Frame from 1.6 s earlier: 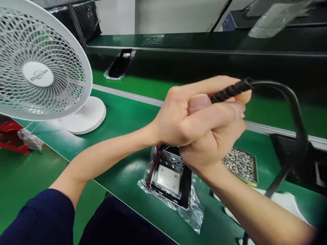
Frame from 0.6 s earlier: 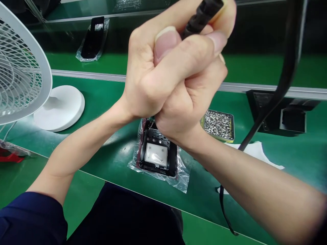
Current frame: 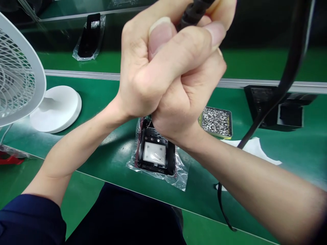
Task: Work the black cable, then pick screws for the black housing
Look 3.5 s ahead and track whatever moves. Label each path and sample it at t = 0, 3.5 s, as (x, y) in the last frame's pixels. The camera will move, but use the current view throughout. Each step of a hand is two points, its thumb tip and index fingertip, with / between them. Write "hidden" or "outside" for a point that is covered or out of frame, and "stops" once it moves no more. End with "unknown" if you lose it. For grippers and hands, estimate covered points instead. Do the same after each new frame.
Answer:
soldering iron with black cable: (189, 17) (194, 28)
right hand: (179, 29)/(155, 45) (153, 44)/(143, 42)

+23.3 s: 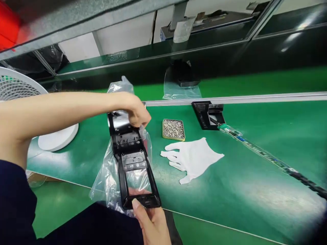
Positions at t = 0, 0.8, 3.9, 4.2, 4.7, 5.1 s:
black plastic housing: (130, 153) (135, 142) hidden (129, 135) (129, 130) (129, 132)
clear plastic bag: (113, 160) (119, 140) (148, 115) stops
left hand: (131, 120)/(133, 131) (139, 117)/(140, 122) unknown
right hand: (135, 197)/(130, 187) (123, 155)/(114, 175) (181, 126)/(183, 128) (183, 123)/(182, 125) (186, 119)/(183, 119) (182, 120)/(179, 120)

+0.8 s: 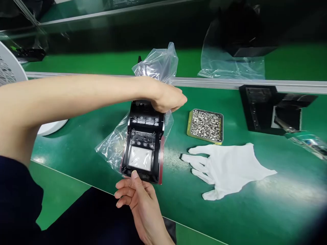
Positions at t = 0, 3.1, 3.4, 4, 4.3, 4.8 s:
black plastic housing: (145, 133) hidden (138, 124) (137, 116) (137, 118) (134, 133)
clear plastic bag: (125, 133) (176, 102) stops
right hand: (133, 169)/(117, 185) (224, 123)/(227, 126) (232, 120)/(227, 121) (251, 117)/(236, 114) (247, 119)/(229, 115) (247, 117)/(246, 116)

